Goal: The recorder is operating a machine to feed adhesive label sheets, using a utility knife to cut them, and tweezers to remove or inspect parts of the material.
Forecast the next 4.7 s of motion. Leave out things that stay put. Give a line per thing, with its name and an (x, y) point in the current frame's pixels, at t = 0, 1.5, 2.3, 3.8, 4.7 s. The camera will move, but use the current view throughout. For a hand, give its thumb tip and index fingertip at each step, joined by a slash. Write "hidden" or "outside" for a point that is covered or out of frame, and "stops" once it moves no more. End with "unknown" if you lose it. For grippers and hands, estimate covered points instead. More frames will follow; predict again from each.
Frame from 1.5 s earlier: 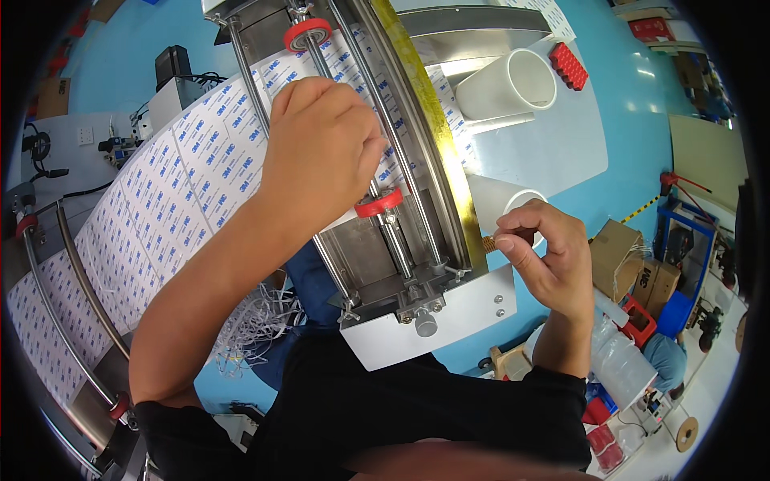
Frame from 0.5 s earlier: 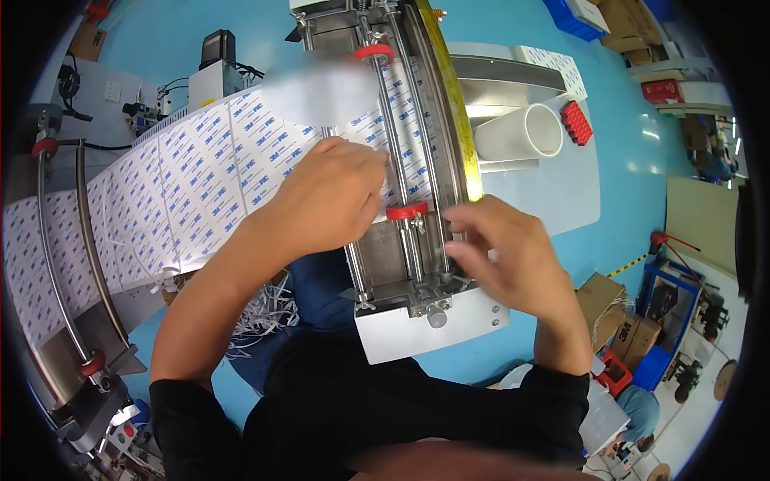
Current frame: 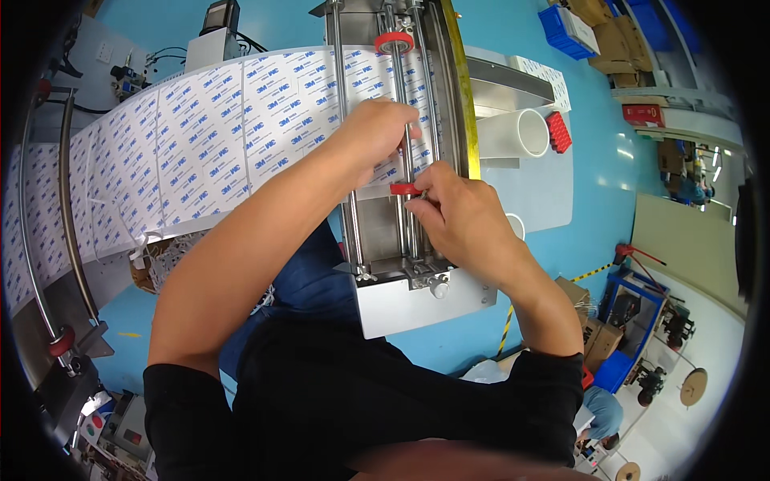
left hand: (415, 113)/(416, 125) (298, 163)/(290, 176) (311, 265)/(332, 265) unknown
right hand: (421, 206)/(427, 191) (423, 121)/(426, 121) (330, 279)/(290, 264) (211, 345)/(217, 341) (222, 383)/(214, 372)

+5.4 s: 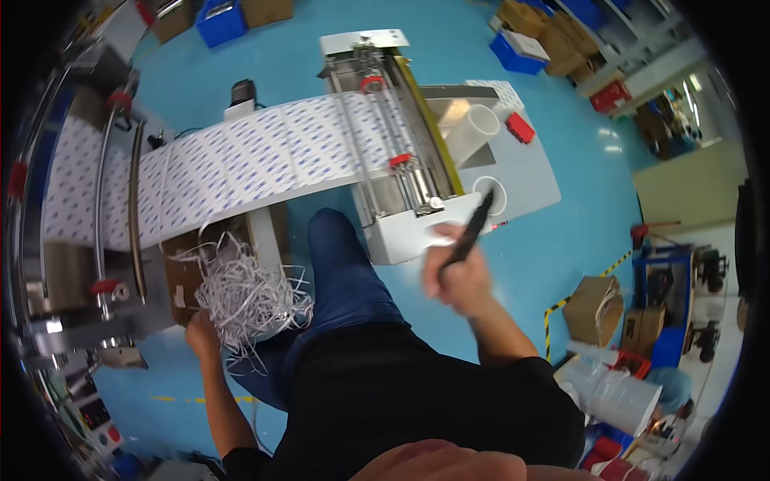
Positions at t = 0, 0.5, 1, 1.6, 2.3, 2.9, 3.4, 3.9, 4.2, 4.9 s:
black utility knife: (468, 236) (544, 160) (495, 171) (484, 176) (479, 182) (480, 182) (483, 189) (499, 180) (490, 169) (489, 166)
left hand: (207, 313)/(203, 311) (167, 326)/(158, 338) (174, 314)/(164, 316) (354, 221)/(346, 259) (357, 242)/(347, 270) (364, 259)/(351, 281) (375, 252)/(366, 266) (385, 255)/(384, 260) (393, 251)/(390, 256) (409, 240)/(405, 243)
right hand: (449, 264)/(431, 232) (541, 169)/(530, 161) (495, 179)/(486, 175) (486, 186)/(477, 184) (482, 188)/(479, 188) (481, 190)/(480, 187) (480, 195)/(480, 195) (500, 191)/(499, 203) (500, 181)/(502, 176) (441, 171)/(441, 176)

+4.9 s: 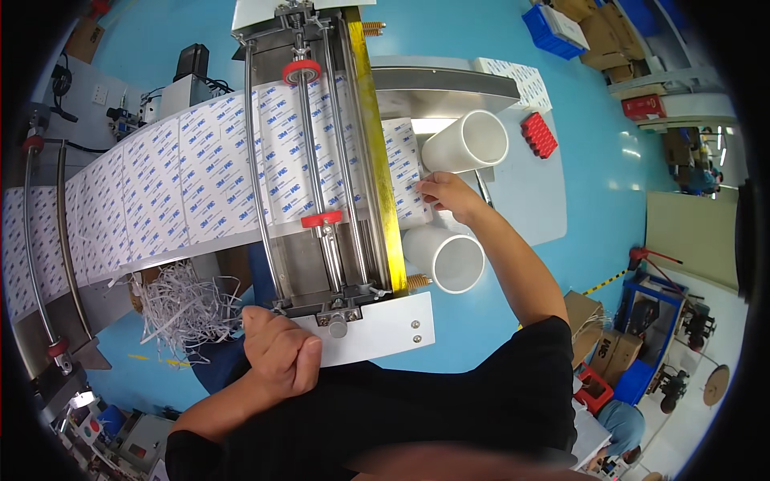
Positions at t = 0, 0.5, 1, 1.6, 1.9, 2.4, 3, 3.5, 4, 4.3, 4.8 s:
stack of cut 3M label sheets: (407, 172) (463, 146) (274, 355) (215, 363) (234, 353) (221, 342) (162, 371) (157, 383) (168, 388) outside outside
single cut 3M label sheet: hidden hidden hidden hidden hidden hidden hidden hidden (145, 371) (126, 371) (139, 353)
left hand: (314, 337)/(308, 344) (315, 328)/(307, 335) (273, 386)/(284, 340) (177, 361)/(210, 332) (143, 323)/(167, 315) (105, 303)/(115, 306) (152, 401)/(172, 369) (161, 407)/(162, 375) (142, 385)/(156, 374) (132, 387)/(84, 346) (129, 381)/(103, 351)
right hand: (415, 185)/(416, 188) (482, 189)/(486, 169) (402, 374)/(408, 298) (339, 363)/(337, 315) (325, 376)/(337, 318) (311, 366)/(314, 303) (256, 393)/(244, 343) (275, 380)/(263, 342) (304, 371)/(285, 304) (350, 361)/(271, 328) (300, 398)/(304, 420)

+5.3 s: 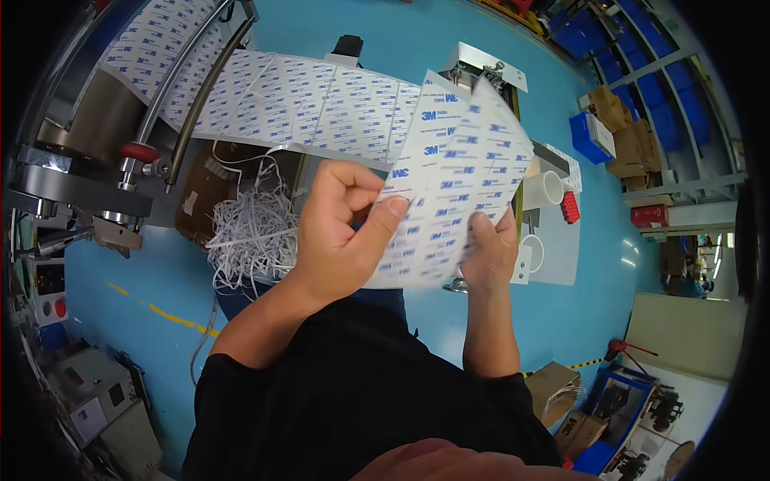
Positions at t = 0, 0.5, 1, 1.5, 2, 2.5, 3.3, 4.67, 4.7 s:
stack of cut 3M label sheets: (452, 186) (459, 189) (470, 188) (479, 191) (466, 195) (478, 206) (454, 268) (475, 253) (475, 253)
left hand: (395, 200)/(378, 179) (372, 172)/(381, 172) (391, 192)/(382, 202) (351, 170)/(361, 192) (412, 193)/(404, 190) (387, 220)/(378, 220) (385, 221)/(394, 210) (393, 271)/(393, 267) (394, 272)/(396, 268)
right hand: (485, 213)/(483, 182) (494, 216)/(496, 183) (501, 219)/(507, 188) (514, 222)/(516, 186) (499, 229)/(504, 192) (510, 233)/(509, 190) (491, 281)/(501, 284) (511, 268)/(518, 269) (511, 268)/(517, 269)

